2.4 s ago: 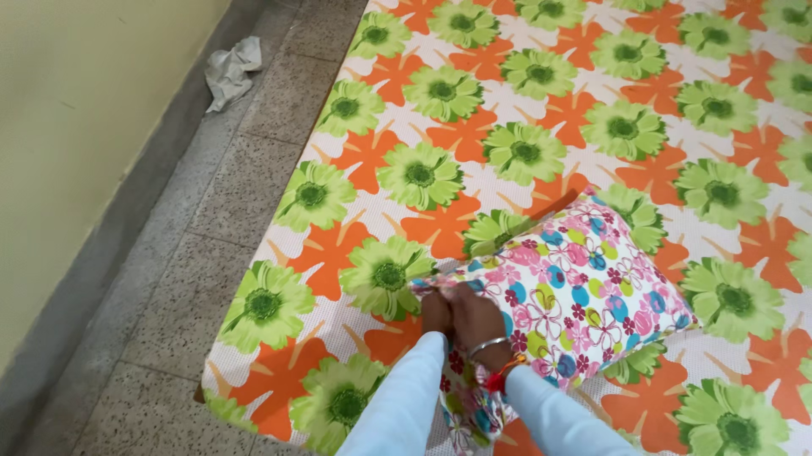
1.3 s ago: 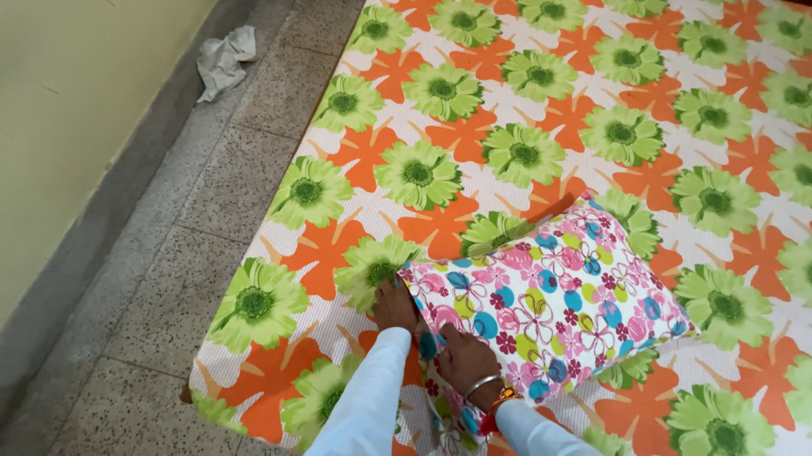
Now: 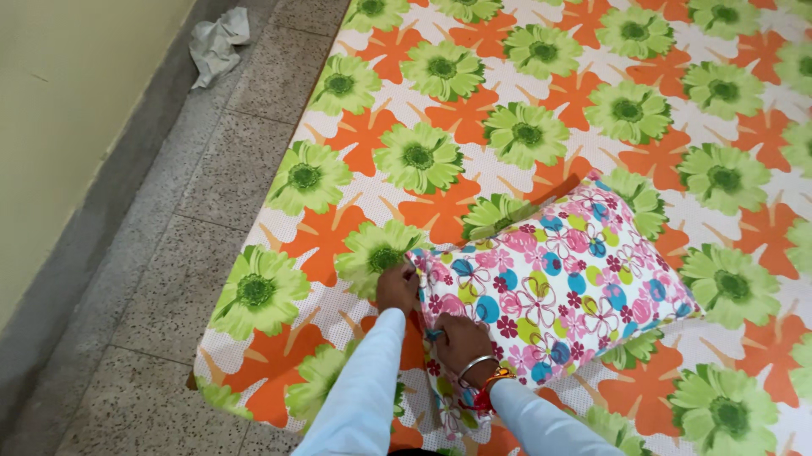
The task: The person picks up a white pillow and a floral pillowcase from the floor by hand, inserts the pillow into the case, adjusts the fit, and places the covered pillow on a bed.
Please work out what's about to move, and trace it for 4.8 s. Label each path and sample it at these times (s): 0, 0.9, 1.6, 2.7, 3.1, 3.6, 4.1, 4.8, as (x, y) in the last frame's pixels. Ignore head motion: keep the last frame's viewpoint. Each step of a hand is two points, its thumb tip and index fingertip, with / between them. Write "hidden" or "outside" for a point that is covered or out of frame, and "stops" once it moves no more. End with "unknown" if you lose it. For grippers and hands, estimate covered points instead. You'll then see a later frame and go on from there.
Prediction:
pillow in floral pillowcase: (548, 291) (569, 287) (563, 276) (561, 288) (560, 276) (550, 271) (546, 269) (552, 263)
left hand: (417, 276)/(412, 269) (430, 280)/(441, 255) (443, 299)/(433, 291) (426, 316)/(438, 319) (461, 360)/(452, 354) (466, 345)/(459, 351) (466, 315)/(476, 312) (465, 374)/(455, 363)
right hand: (440, 337)/(438, 330) (443, 312)/(445, 300) (452, 296)/(453, 285) (459, 326)/(456, 314) (467, 338)/(472, 327) (485, 335)/(489, 333) (456, 355)/(460, 348) (473, 347)/(476, 336)

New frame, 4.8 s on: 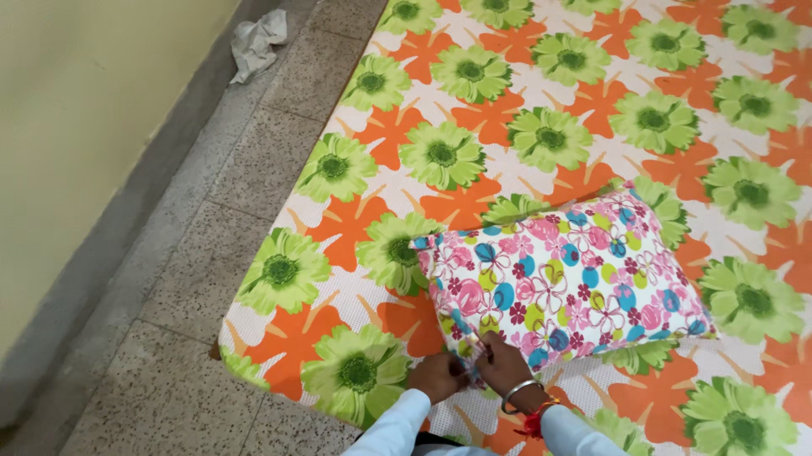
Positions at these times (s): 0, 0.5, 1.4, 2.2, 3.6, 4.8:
pillow in floral pillowcase: (562, 282) (560, 276) (564, 290) (638, 282) (755, 251) (808, 256)
left hand: (467, 383)/(458, 372) (469, 353)/(472, 351) (444, 332)/(452, 348) (638, 216)/(631, 242) outside outside
right hand: (478, 357)/(482, 346) (474, 351)/(477, 347) (482, 345)/(476, 342) (572, 302)/(599, 286) outside outside

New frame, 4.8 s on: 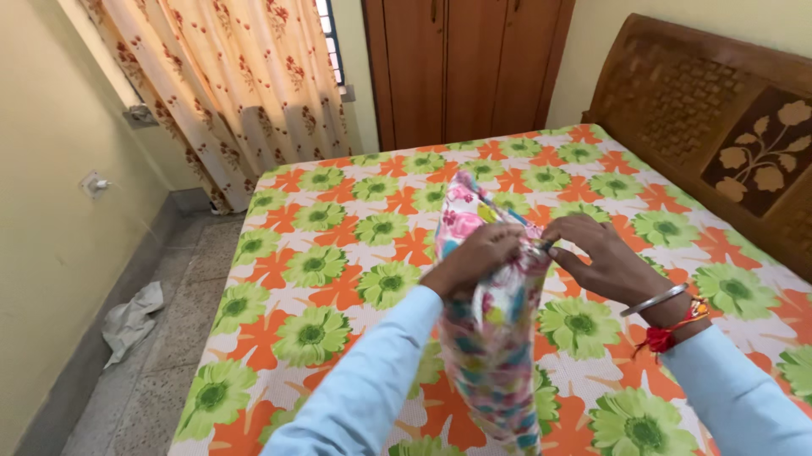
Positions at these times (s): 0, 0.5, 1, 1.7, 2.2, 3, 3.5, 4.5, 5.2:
pillow in floral pillowcase: (491, 310) (471, 356) (504, 343) (493, 324) (499, 323) (522, 333) (480, 326) (479, 332) (492, 329)
left hand: (518, 241)/(526, 251) (437, 301)/(436, 297) (506, 328)/(497, 326) (504, 406)/(489, 393) (501, 388)/(495, 372) (495, 425)/(491, 411) (472, 416)/(475, 401) (493, 412)/(498, 394) (487, 441)/(499, 422)
right hand: (555, 253)/(546, 241) (484, 315)/(484, 293) (516, 300)/(508, 292) (522, 331)/(512, 320) (556, 367)/(539, 368) (553, 400)/(558, 395) (512, 364)/(514, 356) (514, 368)/(526, 339) (535, 385)/(534, 373)

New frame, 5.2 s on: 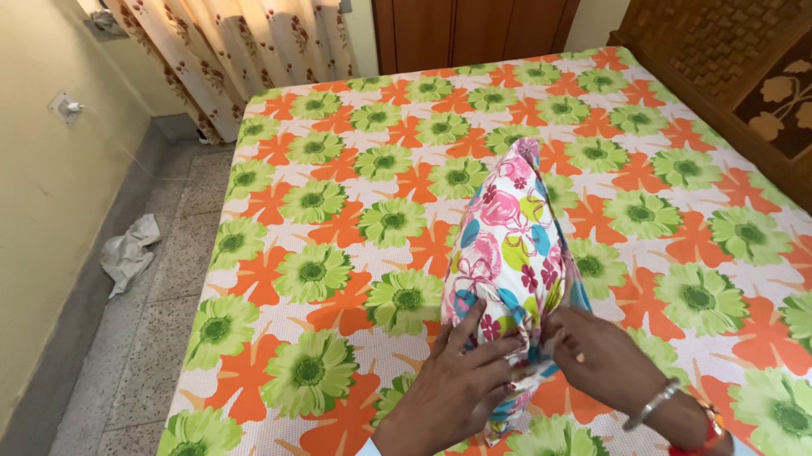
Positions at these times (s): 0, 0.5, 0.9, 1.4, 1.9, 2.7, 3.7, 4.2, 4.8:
pillow in floral pillowcase: (510, 285) (483, 291) (489, 288) (484, 291) (479, 288) (497, 295) (496, 299) (489, 318) (483, 328)
left hand: (502, 397)/(516, 379) (495, 365)/(490, 357) (489, 341)/(483, 331) (483, 357)/(482, 341) (455, 317)/(453, 323) (456, 312)/(460, 331) (419, 233)/(424, 253) (422, 226)/(418, 241) (454, 291)/(441, 286)
right hand: (552, 342)/(551, 330) (537, 325)/(542, 308) (509, 316)/(491, 299) (528, 332)/(510, 328) (518, 357)/(493, 327) (524, 323)/(521, 316) (540, 283)/(537, 273) (515, 286)/(519, 276) (480, 271)/(488, 269)

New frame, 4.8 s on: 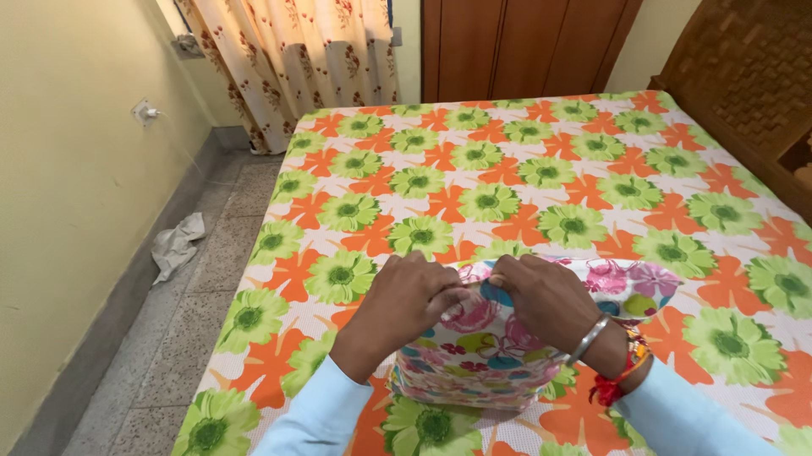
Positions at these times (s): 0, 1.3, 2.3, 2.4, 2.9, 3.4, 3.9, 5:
pillow in floral pillowcase: (495, 336) (476, 330) (469, 325) (466, 320) (467, 312) (475, 327) (472, 323) (470, 316)
left hand: (469, 297)/(457, 293) (561, 265)/(570, 256) (517, 286)/(513, 272) (517, 279)/(518, 265) (513, 206)/(512, 189) (536, 253)/(530, 254) (418, 307)/(411, 271) (379, 265)/(372, 253)
right hand: (494, 281)/(502, 280) (611, 306)/(590, 287) (560, 260)/(558, 258) (560, 259)/(557, 254) (555, 253)/(556, 257) (561, 251)/(562, 248) (566, 246)/(573, 243) (576, 256)/(582, 254)

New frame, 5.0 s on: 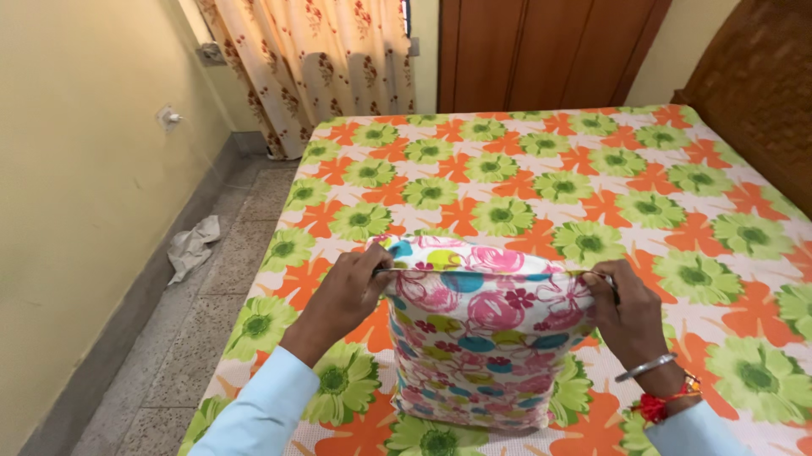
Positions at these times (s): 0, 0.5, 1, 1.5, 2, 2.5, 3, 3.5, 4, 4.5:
left hand: (391, 277)/(385, 265) (383, 274)/(385, 261) (382, 269)/(377, 280) (376, 290)/(374, 282) (371, 249)/(375, 249) (394, 263)/(396, 261) (386, 264)/(392, 264) (387, 262)/(393, 262) (390, 262)/(389, 263) (379, 253)/(380, 261)
right hand: (589, 277)/(596, 275) (591, 277)/(599, 274) (579, 269)/(586, 268) (580, 268)/(587, 270) (580, 267)/(583, 269) (496, 239)/(487, 224) (438, 285)/(436, 260) (434, 291)/(428, 285) (437, 318)/(431, 309) (522, 360)/(509, 322)

